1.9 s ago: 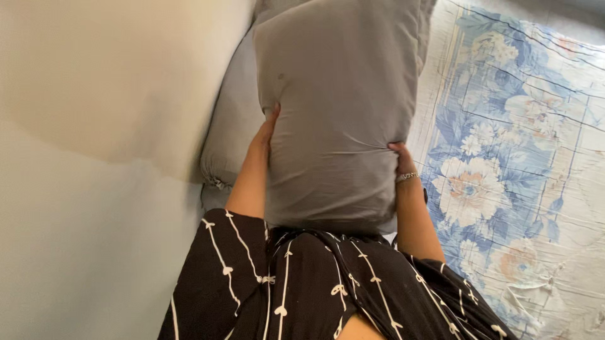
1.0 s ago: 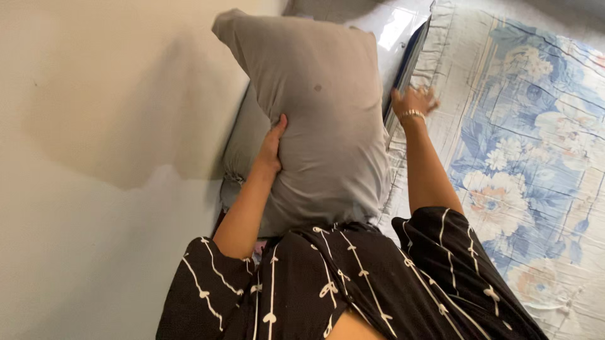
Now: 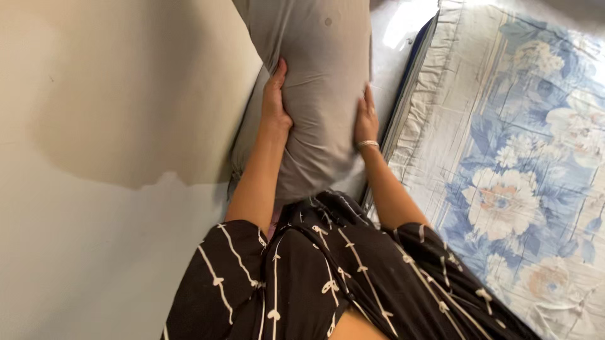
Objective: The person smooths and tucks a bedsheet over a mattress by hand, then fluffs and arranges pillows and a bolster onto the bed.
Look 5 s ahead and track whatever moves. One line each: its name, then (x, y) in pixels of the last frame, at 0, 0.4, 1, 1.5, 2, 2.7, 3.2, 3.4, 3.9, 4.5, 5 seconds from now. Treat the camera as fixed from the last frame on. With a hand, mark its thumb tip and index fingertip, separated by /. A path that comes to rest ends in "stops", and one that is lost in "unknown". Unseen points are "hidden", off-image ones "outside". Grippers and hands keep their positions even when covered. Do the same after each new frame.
grey pillow: (317, 80) (318, 72) (335, 88) (338, 112) (335, 106) (328, 91) (324, 70) (327, 68) (330, 85) (358, 157) (395, 218)
left hand: (281, 59)/(287, 57) (271, 42)/(286, 38) (243, 55)/(269, 55) (349, 110)/(319, 113) (327, 113)/(331, 103) (316, 133)/(328, 111) (305, 98)/(308, 74) (306, 82)/(314, 65) (260, 54)/(276, 40) (312, 134)/(309, 128) (366, 198)/(360, 192)
right hand: (362, 101)/(368, 87) (375, 73)/(377, 60) (416, 74)/(416, 67) (323, 139)/(331, 123) (401, 65)/(398, 62) (374, 3)/outside (408, 52)/(406, 47) (385, 94)/(392, 73) (419, 60)/(406, 72) (434, 155)/(423, 153) (477, 230)/(474, 230)

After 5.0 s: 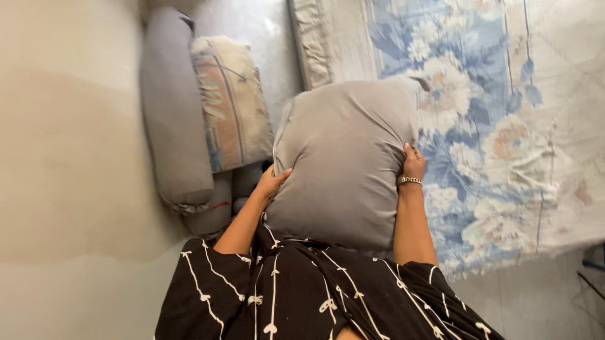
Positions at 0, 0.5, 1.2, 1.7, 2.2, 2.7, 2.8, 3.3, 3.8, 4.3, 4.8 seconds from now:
grey pillow: (342, 165) (387, 127) (379, 109) stops
grey bolster with red tie: (173, 113) (173, 113) (173, 113) (173, 113) (173, 114) (180, 109) (185, 109) (222, 138) (232, 125) (237, 90) (252, 105)
left hand: (288, 169)/(285, 165) (342, 144)/(339, 134) (301, 220)/(298, 216) (257, 175)/(256, 173) (188, 185)/(174, 190) (195, 154)/(192, 155) (196, 157)/(197, 160) (234, 224)/(237, 229) (176, 106)/(189, 115) (234, 160)/(235, 153) (247, 189)/(252, 183)
right hand: (405, 139)/(404, 141) (456, 134)/(450, 134) (369, 174)/(372, 168) (303, 164)/(303, 164) (252, 171)/(254, 171) (248, 149)/(253, 156) (247, 126)/(250, 132) (210, 138)/(221, 133) (242, 159)/(243, 153) (226, 34)/(229, 1) outside

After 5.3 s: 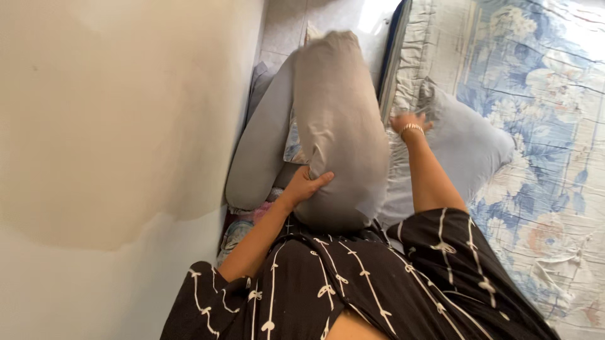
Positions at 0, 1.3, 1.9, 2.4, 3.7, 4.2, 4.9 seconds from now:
grey bolster with red tie: (338, 132) (348, 79) (363, 77) (443, 135) (573, 174) (561, 179) (561, 179)
beige patterned pillow: (293, 142) (293, 142) (293, 142) (293, 142) (293, 142) (293, 142) (341, 48)
left hand: (332, 176)/(333, 174) (321, 42)/(314, 41) (349, 48)/(350, 48) (418, 120)/(420, 118) (447, 188)/(446, 185) (361, 152)/(360, 151) (304, 147)/(295, 142)
right hand: (394, 100)/(400, 98) (395, 160)/(399, 161) (384, 200)/(387, 199) (480, 142)/(454, 129) (498, 198)/(493, 194) (434, 166)/(426, 164) (352, 149)/(347, 148)

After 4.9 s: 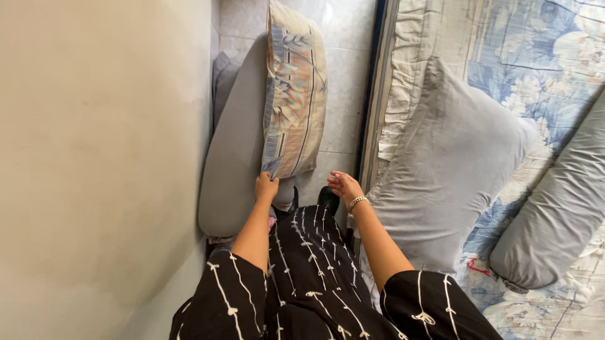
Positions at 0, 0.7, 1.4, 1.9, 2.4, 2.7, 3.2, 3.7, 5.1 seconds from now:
beige patterned pillow: (295, 94) (300, 94) (311, 129) (312, 135) (304, 149) (294, 118) (269, 105) (283, 116) (278, 126)
left hand: (279, 175)/(267, 169) (301, 139)/(288, 125) (221, 158)/(240, 152) (294, 188)/(307, 178) (267, 212)/(277, 187) (220, 173)/(239, 144) (173, 140)/(178, 116) (150, 169)/(172, 156) (232, 220)/(260, 190)
right hand: (339, 174)/(332, 172) (331, 163)/(326, 160) (391, 134)/(371, 135) (327, 135)/(327, 102) (402, 109)/(408, 111) (327, 166)/(328, 134) (325, 156)/(320, 119) (436, 77)/(396, 63) (351, 118)/(343, 80)

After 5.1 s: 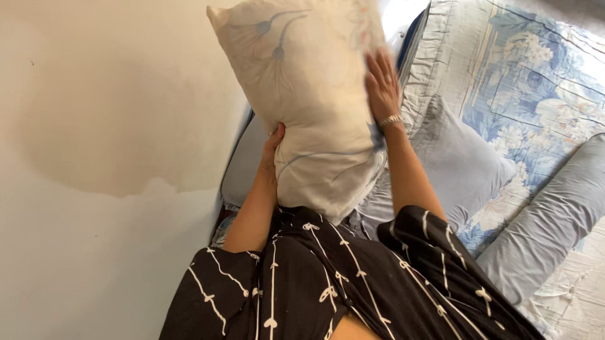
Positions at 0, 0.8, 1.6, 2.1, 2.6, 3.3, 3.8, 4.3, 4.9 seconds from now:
beige patterned pillow: (312, 104) (309, 80) (304, 81) (399, 149) (497, 191) (501, 167) stops
grey bolster with dark ruffled end: (244, 161) (244, 161) (244, 161) (244, 161) (244, 161) (244, 161) (244, 161) (275, 99) (280, 94)
left hand: (283, 125)/(299, 120) (269, 91)/(290, 82) (268, 69)/(287, 61) (419, 115)/(413, 118) (560, 209)/(572, 196) (336, 153)/(338, 152) (260, 165)/(253, 163) (269, 129)/(248, 121) (292, 121)/(284, 126)
right hand: (364, 81)/(363, 61) (380, 112)/(383, 105) (382, 151)/(346, 159) (419, 229)/(401, 221) (475, 244)/(464, 230) (391, 163)/(383, 163) (325, 158)/(321, 159) (317, 156)/(314, 157) (327, 138)/(323, 138)

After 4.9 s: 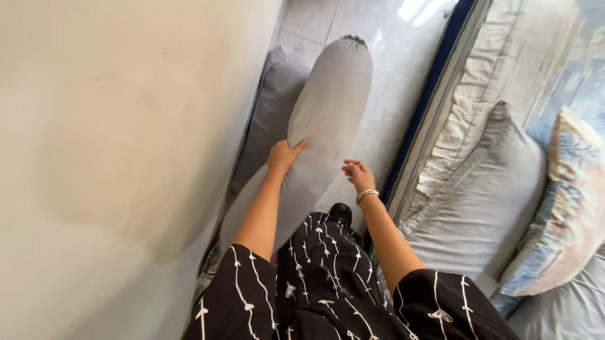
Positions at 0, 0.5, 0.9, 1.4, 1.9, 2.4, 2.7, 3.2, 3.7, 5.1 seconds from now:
grey bolster with dark ruffled end: (307, 146) (353, 209) (340, 281) (352, 211) (356, 192) (352, 287) (359, 261) (379, 221) (380, 187) (361, 238)
left hand: (307, 143)/(294, 146) (300, 216)/(303, 228) (286, 257)/(294, 267) (287, 280)/(285, 271) (311, 233)/(300, 203) (292, 293)/(300, 258) (303, 282)/(306, 248) (314, 254)/(311, 228) (319, 140)/(329, 113) (332, 218)/(318, 186)
right hand: (351, 164)/(345, 162) (342, 194)/(338, 155) (387, 124)/(400, 84) (430, 112)/(395, 102) (448, 151)/(415, 152) (429, 122)/(418, 99) (452, 47)/(454, 1) (488, 115)/(479, 103) (446, 208)/(406, 208) (434, 182)/(439, 175)

